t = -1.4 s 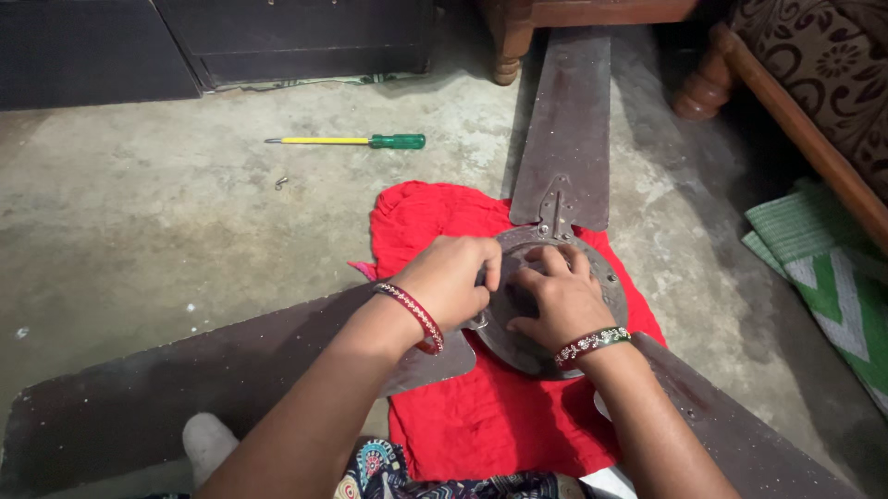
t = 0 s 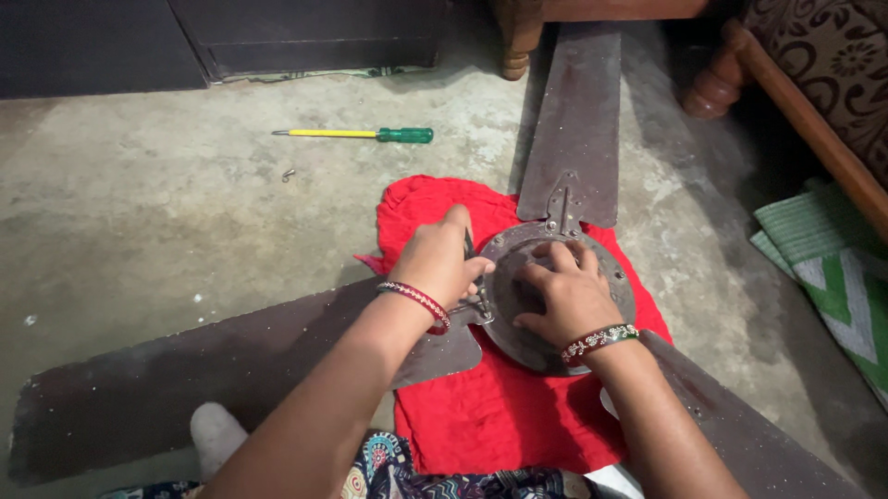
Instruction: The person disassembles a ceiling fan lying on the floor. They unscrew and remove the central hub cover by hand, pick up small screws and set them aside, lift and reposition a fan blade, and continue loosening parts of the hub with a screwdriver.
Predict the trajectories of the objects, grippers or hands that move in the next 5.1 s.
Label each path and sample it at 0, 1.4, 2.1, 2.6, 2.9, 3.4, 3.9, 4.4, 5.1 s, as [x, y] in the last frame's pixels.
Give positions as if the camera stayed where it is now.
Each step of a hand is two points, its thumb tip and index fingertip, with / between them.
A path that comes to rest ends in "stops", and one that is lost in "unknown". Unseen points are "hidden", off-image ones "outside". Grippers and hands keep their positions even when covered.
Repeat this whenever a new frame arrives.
black-handled screwdriver: [470, 261] [471, 277] [477, 277] [493, 279] [487, 273] [491, 269] [503, 270] [505, 271] hidden
left hand: [489, 266]/[465, 246] [476, 292]/[481, 267] [479, 291]/[487, 267] [491, 288]/[500, 257] [498, 281]/[477, 243] [504, 278]/[492, 239] [510, 280]/[516, 247] [499, 281]/[513, 239] [502, 284]/[499, 257]
right hand: [524, 327]/[516, 273] [523, 328]/[514, 274] [523, 329]/[516, 275] [523, 328]/[515, 273] [522, 326]/[516, 271] [525, 327]/[520, 270] [519, 296]/[521, 264] [534, 262]/[527, 238] [521, 328]/[514, 277]

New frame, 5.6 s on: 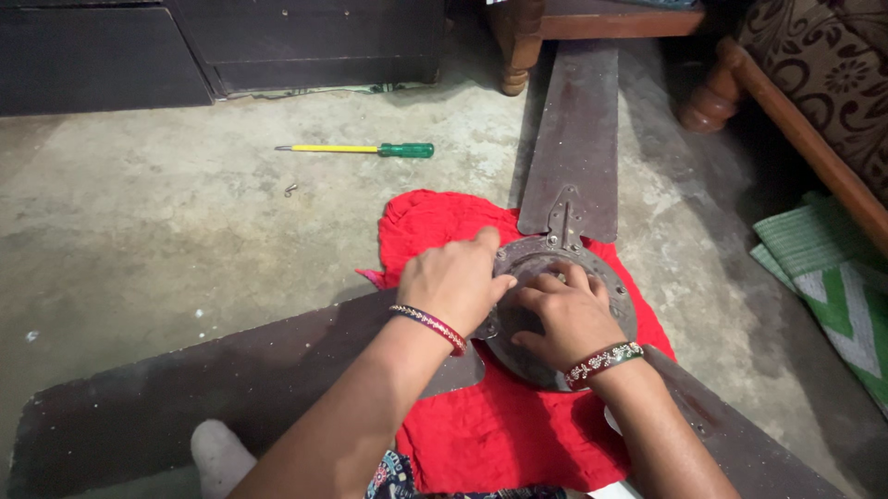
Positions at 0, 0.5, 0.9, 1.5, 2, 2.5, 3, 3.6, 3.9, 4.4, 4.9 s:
left hand: [506, 281]/[481, 253] [521, 298]/[544, 268] [522, 291]/[527, 267] [521, 301]/[514, 271] [514, 293]/[508, 266] [511, 286]/[513, 257] [511, 299]/[521, 260] [511, 310]/[503, 281] [524, 317]/[523, 272] [520, 308]/[518, 267] [509, 296]/[510, 270]
right hand: [522, 345]/[513, 300] [516, 342]/[510, 299] [519, 336]/[512, 291] [519, 319]/[518, 286] [510, 289]/[526, 255] [507, 288]/[520, 250] [518, 282]/[520, 260] [514, 287]/[514, 253] [516, 283]/[515, 259] [512, 283]/[517, 255] [513, 283]/[525, 253]

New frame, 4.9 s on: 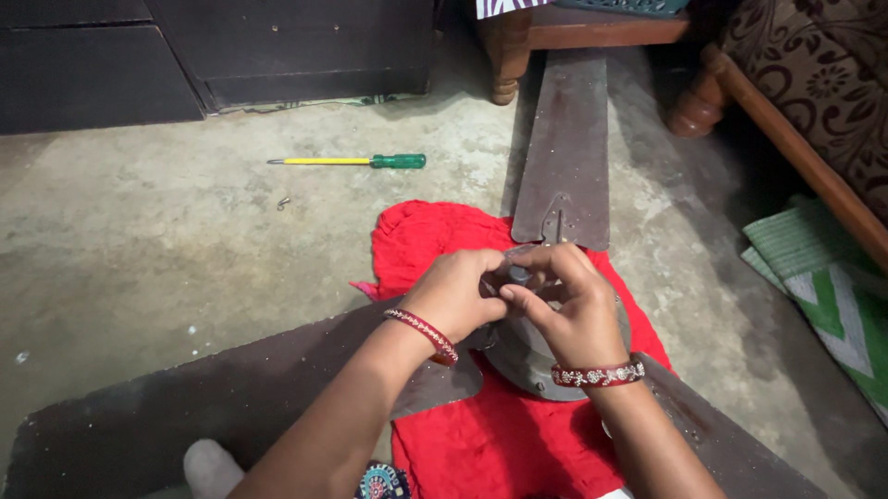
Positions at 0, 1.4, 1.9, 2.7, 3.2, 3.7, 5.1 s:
left hand: [503, 305]/[504, 279] [499, 316]/[491, 289] [503, 320]/[499, 296] [502, 310]/[508, 269] [478, 327]/[483, 312] [502, 319]/[492, 291] [515, 314]/[530, 284]
right hand: [506, 293]/[518, 262] [503, 292]/[512, 258] [507, 294]/[501, 263] [515, 287]/[524, 242] [514, 285]/[515, 250] [515, 278]/[521, 240] [526, 288]/[518, 268]

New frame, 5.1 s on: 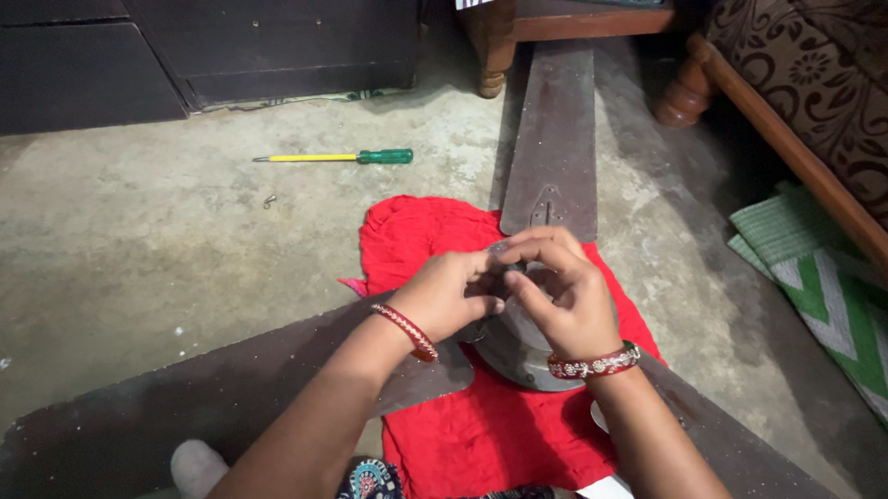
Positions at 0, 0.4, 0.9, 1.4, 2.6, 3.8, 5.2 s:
black-handled screwdriver: [505, 280] [505, 277] [504, 278] [505, 278] [509, 277] [507, 277] [482, 272]
left hand: [505, 307]/[519, 277] [509, 300]/[524, 268] [510, 297]/[522, 267] [506, 306]/[516, 283] [501, 299]/[505, 278] [498, 305]/[497, 277] [488, 292]/[484, 254]
right hand: [514, 281]/[506, 261] [519, 275]/[506, 249] [516, 278]/[504, 252] [518, 278]/[509, 255] [510, 278]/[513, 245] [509, 282]/[513, 248] [522, 350]/[513, 280]

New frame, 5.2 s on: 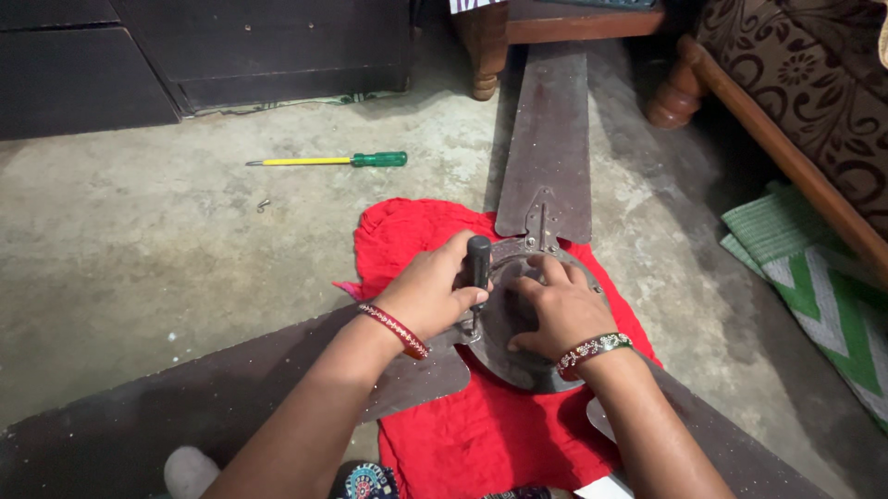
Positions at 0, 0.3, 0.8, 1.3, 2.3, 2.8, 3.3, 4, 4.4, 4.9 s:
black-handled screwdriver: [477, 274] [477, 277] [487, 278] [511, 272] [530, 255] [592, 262] [564, 286] [582, 301] [599, 309] [630, 325]
left hand: [483, 295]/[479, 256] [484, 299]/[473, 250] [503, 302]/[477, 252] [503, 312]/[495, 293] [513, 324]/[515, 269] [555, 313]/[567, 265] [538, 308]/[542, 279] [535, 308]/[537, 278] [529, 308]/[553, 253] [444, 319]/[458, 278]
right hand: [518, 351]/[508, 282] [518, 351]/[505, 280] [514, 340]/[509, 276] [505, 303]/[514, 275] [541, 255]/[544, 245] [601, 265]/[603, 254] [568, 301]/[572, 295] [587, 314]/[581, 300] [576, 288]/[575, 266] [511, 309]/[507, 286]

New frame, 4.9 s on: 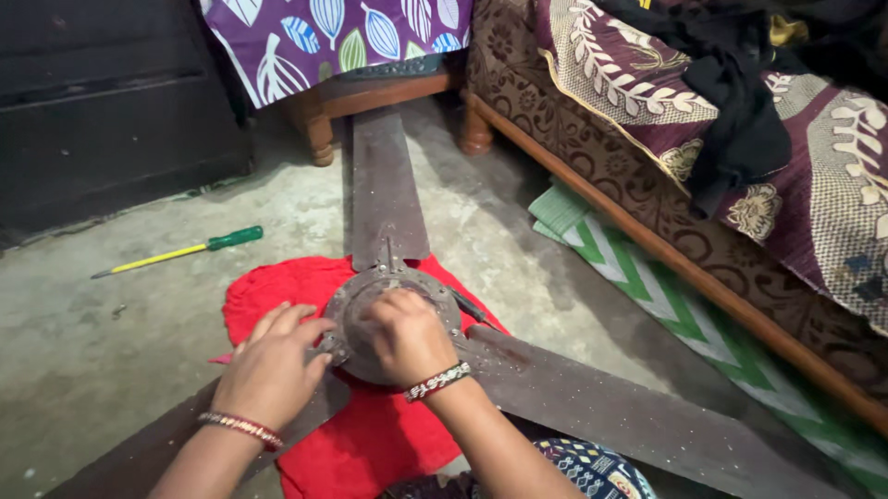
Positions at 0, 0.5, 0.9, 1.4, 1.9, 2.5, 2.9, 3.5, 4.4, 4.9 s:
small metal screw: [342, 358] [342, 358] [342, 358] [345, 362] [342, 360] [343, 358] [343, 362] [340, 363] [322, 354] [309, 337]
left hand: [325, 362]/[330, 323] [333, 368]/[337, 326] [343, 374]/[345, 359] [352, 379]/[347, 370] [353, 379]/[342, 369] [348, 377]/[353, 358] [348, 375]/[340, 367] [345, 374]/[338, 371] [322, 347]/[323, 346] [322, 340]/[328, 321]
right hand: [378, 333]/[369, 314] [371, 363]/[362, 356] [370, 374]/[380, 365] [369, 370]/[379, 361] [368, 371]/[380, 360] [365, 372]/[378, 362] [365, 372]/[376, 362] [364, 373]/[377, 363] [366, 372]/[377, 362] [359, 368]/[362, 359]

